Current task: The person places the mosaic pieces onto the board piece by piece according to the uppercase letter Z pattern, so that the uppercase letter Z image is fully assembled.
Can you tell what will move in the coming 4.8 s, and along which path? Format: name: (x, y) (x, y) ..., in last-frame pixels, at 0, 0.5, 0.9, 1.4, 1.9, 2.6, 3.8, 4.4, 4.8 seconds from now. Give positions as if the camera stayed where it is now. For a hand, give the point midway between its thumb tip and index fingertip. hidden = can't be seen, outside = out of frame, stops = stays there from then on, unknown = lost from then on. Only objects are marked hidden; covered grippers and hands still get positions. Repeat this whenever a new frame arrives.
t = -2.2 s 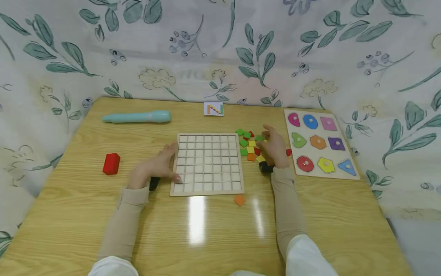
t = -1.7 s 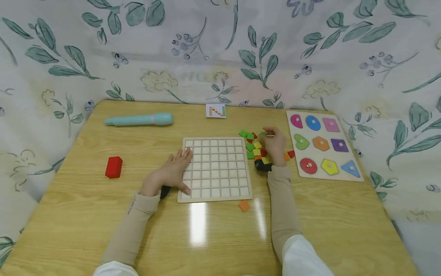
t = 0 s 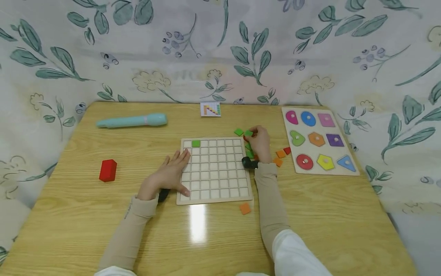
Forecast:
green square tile: (249, 133) (218, 135) (205, 141) (202, 142) stops
green square tile: (239, 132) (239, 132) (239, 132) (239, 132) (238, 130) (234, 135) (210, 143) stops
right hand: (243, 133) (217, 133) (203, 140) (201, 138) (232, 127) (227, 134) (220, 134) (244, 146) (240, 141)

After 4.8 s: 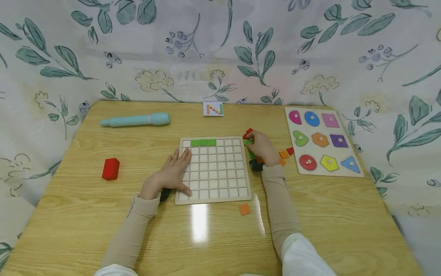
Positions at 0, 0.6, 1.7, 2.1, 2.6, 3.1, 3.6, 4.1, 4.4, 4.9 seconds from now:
green square tile: (247, 143) (239, 135) (229, 142) stops
green square tile: (252, 155) (252, 155) (252, 155) (252, 153) (240, 138) (220, 141) stops
yellow square tile: (256, 140) (256, 140) (256, 140) (256, 140) (256, 140) (256, 140) (256, 140) (256, 140) (254, 137) (245, 135)
right hand: (242, 141) (233, 134) (243, 144) (248, 153) (238, 135) (217, 138) (217, 140) (253, 133) (249, 138) (242, 133)

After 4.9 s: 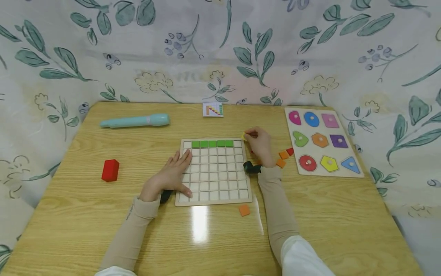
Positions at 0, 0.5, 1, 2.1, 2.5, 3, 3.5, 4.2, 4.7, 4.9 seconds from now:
yellow square tile: (245, 136) (224, 147) (221, 151) stops
yellow square tile: (263, 145) (263, 145) (263, 145) (247, 143) (230, 142) (213, 155) stops
yellow square tile: (269, 161) (269, 161) (269, 161) (269, 161) (269, 161) (269, 161) (269, 161) (269, 161) (254, 153) (252, 152)
yellow square tile: (262, 157) (262, 157) (262, 157) (262, 157) (262, 157) (262, 157) (262, 157) (262, 157) (248, 147) (248, 146)
orange square tile: (261, 163) (261, 163) (261, 163) (261, 163) (261, 163) (261, 163) (261, 163) (261, 163) (254, 165) (252, 165)
small red mosaic piece: (253, 151) (253, 151) (253, 151) (253, 151) (253, 151) (253, 151) (253, 151) (253, 151) (248, 141) (247, 140)
right hand: (241, 134) (220, 144) (219, 146) (242, 142) (228, 139) (209, 153) (209, 153) (266, 157) (249, 152) (248, 152)

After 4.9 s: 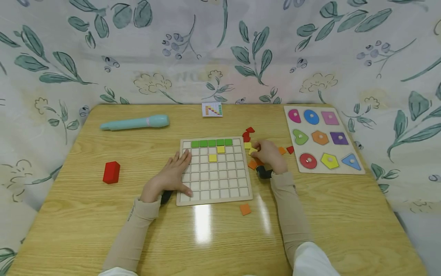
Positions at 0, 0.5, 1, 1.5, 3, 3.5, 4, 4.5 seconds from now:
yellow square tile: (252, 151) (233, 148) (204, 164) stops
yellow square tile: (247, 146) (247, 146) (247, 146) (247, 146) (243, 140) (203, 163) (195, 176) (195, 175)
right hand: (248, 151) (230, 147) (200, 162) (201, 162) (239, 140) (201, 160) (191, 173) (218, 171)

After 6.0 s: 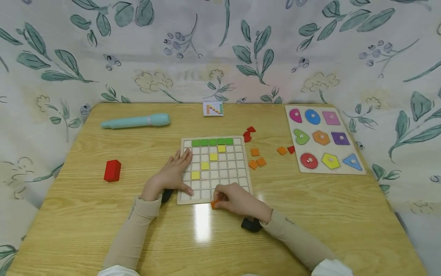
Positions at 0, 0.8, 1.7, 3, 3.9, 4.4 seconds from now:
orange square tile: (214, 205) (194, 185) stops
orange square tile: (255, 152) (255, 152) (254, 151) (208, 181) (206, 184) (206, 184)
right hand: (210, 205) (191, 185) (251, 151) (203, 179) (241, 156) (257, 159)

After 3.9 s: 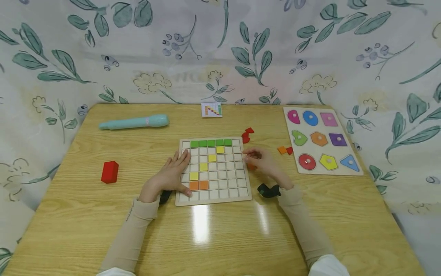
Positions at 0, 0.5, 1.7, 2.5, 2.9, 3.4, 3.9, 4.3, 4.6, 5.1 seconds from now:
orange square tile: (259, 162) (259, 161) (218, 177) (214, 184) stops
orange square tile: (252, 166) (252, 166) (252, 166) (255, 174) (256, 176) (256, 161) (240, 166) (229, 178) (224, 184) (223, 184)
right hand: (240, 157) (256, 160) (217, 176) (222, 171) (251, 174) (251, 162) (237, 164) (225, 176) (220, 182) (237, 161)

